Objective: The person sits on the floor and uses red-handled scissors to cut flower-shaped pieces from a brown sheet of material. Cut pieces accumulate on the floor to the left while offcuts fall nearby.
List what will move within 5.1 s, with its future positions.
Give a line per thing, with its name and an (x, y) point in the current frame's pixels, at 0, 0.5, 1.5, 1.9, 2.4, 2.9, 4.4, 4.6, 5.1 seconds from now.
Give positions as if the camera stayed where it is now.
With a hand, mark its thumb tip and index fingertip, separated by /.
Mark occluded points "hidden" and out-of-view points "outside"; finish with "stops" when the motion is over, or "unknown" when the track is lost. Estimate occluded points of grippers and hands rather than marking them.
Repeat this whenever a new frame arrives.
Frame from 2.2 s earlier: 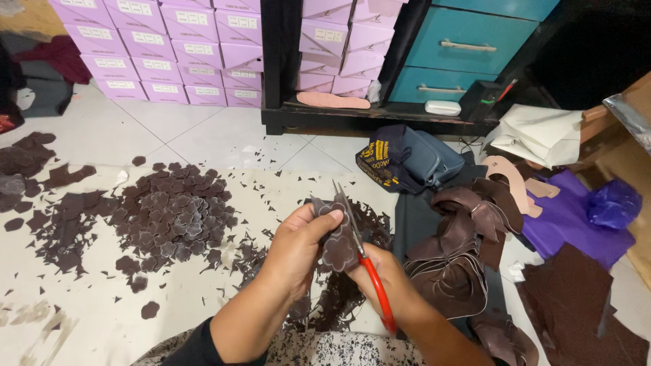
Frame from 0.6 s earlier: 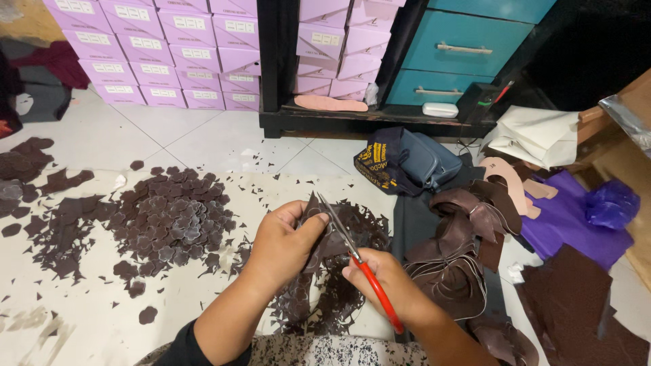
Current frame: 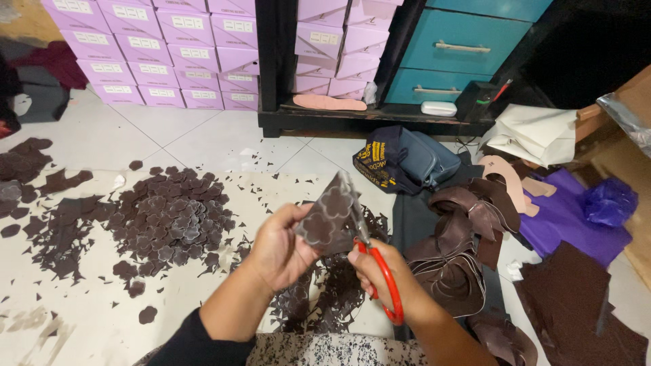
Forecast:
red-handled scissors: (370, 250) (357, 253) (358, 255) (359, 254) (359, 256) (358, 256) (362, 264) stops
brown piece with flower outline: (328, 217) (312, 213) (308, 214) (308, 211) (309, 208) (306, 204) (325, 227) (333, 230) (331, 231)
left hand: (307, 207)/(327, 211) (332, 215)/(328, 205) (327, 214)/(328, 210) (327, 214)/(330, 213) (327, 217)/(332, 219) (325, 214)/(331, 215) (321, 229)/(320, 226) (331, 222)/(332, 227) (333, 227)/(335, 238)
right hand: (355, 256)/(357, 263) (343, 260)/(348, 268) (343, 261)/(345, 269) (344, 262)/(347, 269) (342, 269)/(350, 272) (343, 267)/(351, 275) (348, 282)/(358, 281) (354, 279)/(360, 283) (350, 287)/(355, 284)

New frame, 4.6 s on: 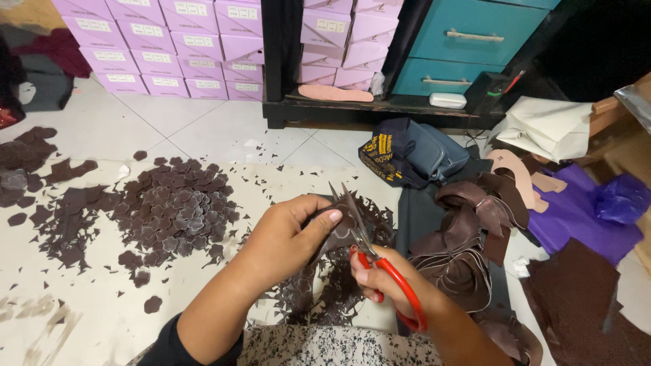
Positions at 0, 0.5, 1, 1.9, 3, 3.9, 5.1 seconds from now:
red-handled scissors: (373, 258) (371, 261) (369, 254) (379, 244) (367, 251) (367, 249) (362, 253)
brown piece with flower outline: (340, 224) (338, 224) (342, 221) (341, 209) (316, 208) (315, 207) (308, 204)
left hand: (338, 216)/(338, 220) (339, 221)/(341, 232) (341, 212)/(348, 217) (362, 256)/(359, 237) (341, 214)/(350, 218) (341, 212)/(348, 219) (335, 209)/(341, 222)
right hand: (360, 274)/(365, 277) (355, 281)/(361, 278) (353, 265)/(359, 271) (364, 252)/(368, 259) (349, 263)/(355, 267) (351, 259)/(357, 263) (345, 267)/(352, 269)

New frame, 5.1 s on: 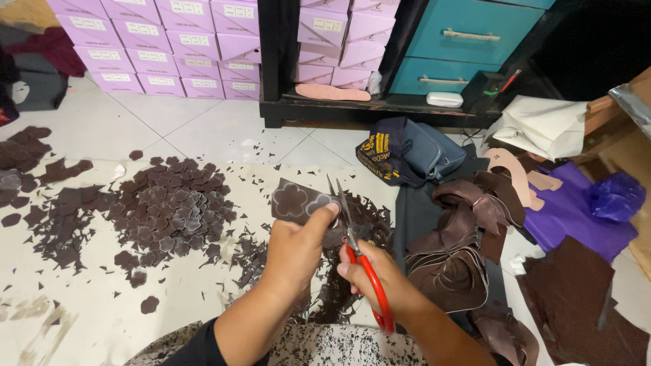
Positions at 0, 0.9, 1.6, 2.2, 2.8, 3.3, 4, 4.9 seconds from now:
brown piece with flower outline: (303, 203) (303, 201) (298, 196) (299, 187) (304, 184) (310, 186) (317, 196) (316, 190)
left hand: (329, 208)/(336, 221) (331, 208)/(338, 226) (328, 207)/(333, 225) (322, 207)/(326, 209) (323, 209)/(324, 212) (324, 211)/(328, 208) (339, 211)/(337, 209) (323, 207)/(330, 207)

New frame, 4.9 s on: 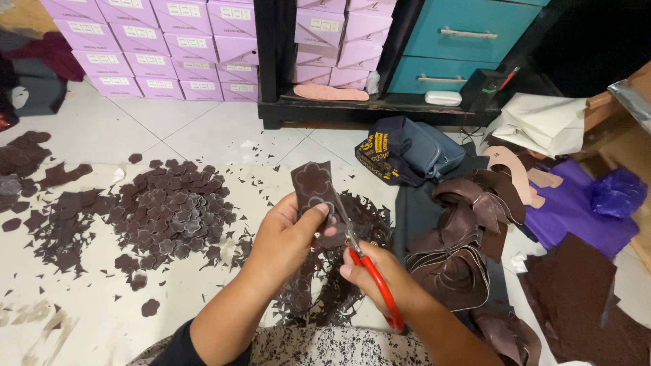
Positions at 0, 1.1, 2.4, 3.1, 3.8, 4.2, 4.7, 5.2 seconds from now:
brown piece with flower outline: (314, 191) (331, 187) (325, 187) (328, 196) (330, 200) (333, 202) stops
left hand: (322, 208)/(329, 208) (334, 207)/(338, 207) (329, 206)/(332, 211) (323, 218)/(325, 221) (322, 218)/(322, 224) (320, 213)/(322, 214) (330, 213)/(328, 215) (329, 214)/(321, 218)
right hand: (345, 271)/(352, 271) (347, 261)/(353, 266) (347, 264)/(355, 270) (350, 270)/(364, 276) (350, 274)/(363, 278) (349, 274)/(361, 276) (348, 264)/(357, 270) (349, 265)/(360, 270)

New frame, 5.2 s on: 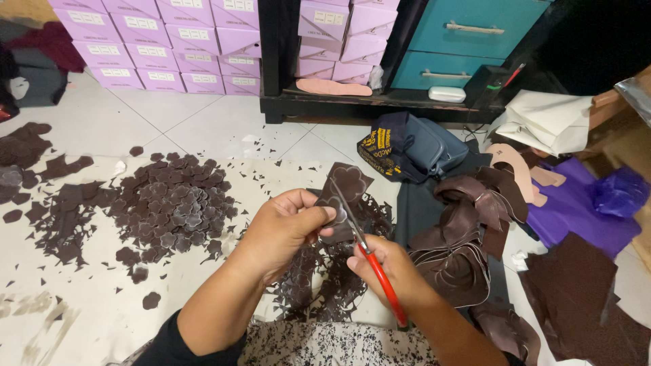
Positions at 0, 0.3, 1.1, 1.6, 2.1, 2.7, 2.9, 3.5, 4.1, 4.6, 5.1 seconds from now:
brown piece with flower outline: (340, 196) (337, 196) (329, 206) (328, 204) (329, 198) (324, 201) (325, 202) (319, 197) (317, 196) (322, 201) (324, 198)
left hand: (331, 210)/(324, 213) (327, 206)/(321, 210) (333, 210)/(333, 211) (333, 206)/(337, 206) (335, 206)/(341, 208) (331, 205)/(337, 208) (333, 208)/(339, 209) (326, 203)/(333, 202) (325, 203)/(330, 204) (328, 208)/(337, 207) (332, 203)/(341, 202)
right hand: (351, 261)/(362, 266) (353, 258)/(361, 267) (352, 255)/(357, 263) (350, 257)/(362, 264) (347, 256)/(355, 261) (346, 258)/(355, 265) (344, 262)/(350, 263) (347, 249)/(345, 253) (346, 249)/(351, 267) (350, 252)/(346, 259) (355, 252)/(351, 263)

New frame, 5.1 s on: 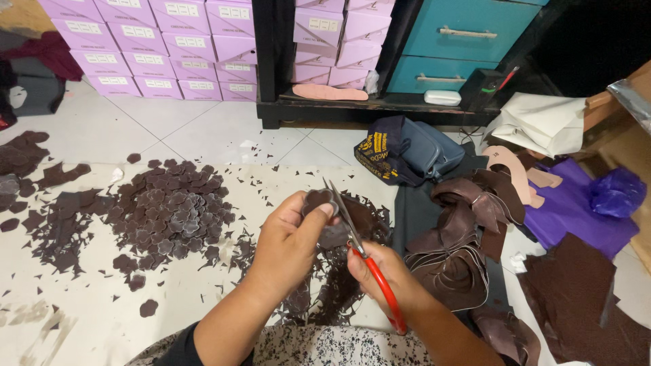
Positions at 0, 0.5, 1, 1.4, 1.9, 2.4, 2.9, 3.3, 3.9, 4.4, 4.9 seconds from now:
brown piece with flower outline: (319, 202) (313, 199) (329, 200) (324, 203) (323, 202) (322, 203) (316, 204) (318, 201) (321, 205) (332, 208) (341, 213)
left hand: (328, 207)/(337, 206) (321, 205)/(331, 204) (339, 212)/(344, 208) (332, 214)/(339, 213) (332, 212)/(339, 215) (330, 212)/(338, 212) (325, 215)/(332, 221) (326, 212)/(334, 215) (329, 215)/(337, 218) (331, 215)/(332, 212) (338, 215)/(334, 218)
right hand: (352, 256)/(348, 267) (351, 257)/(349, 272) (353, 250)/(349, 264) (347, 261)/(346, 269) (349, 259)/(347, 268) (349, 256)/(349, 268) (351, 262)/(359, 278) (351, 263)/(362, 277) (355, 263)/(357, 276) (356, 262)/(356, 272) (354, 252)/(338, 244)

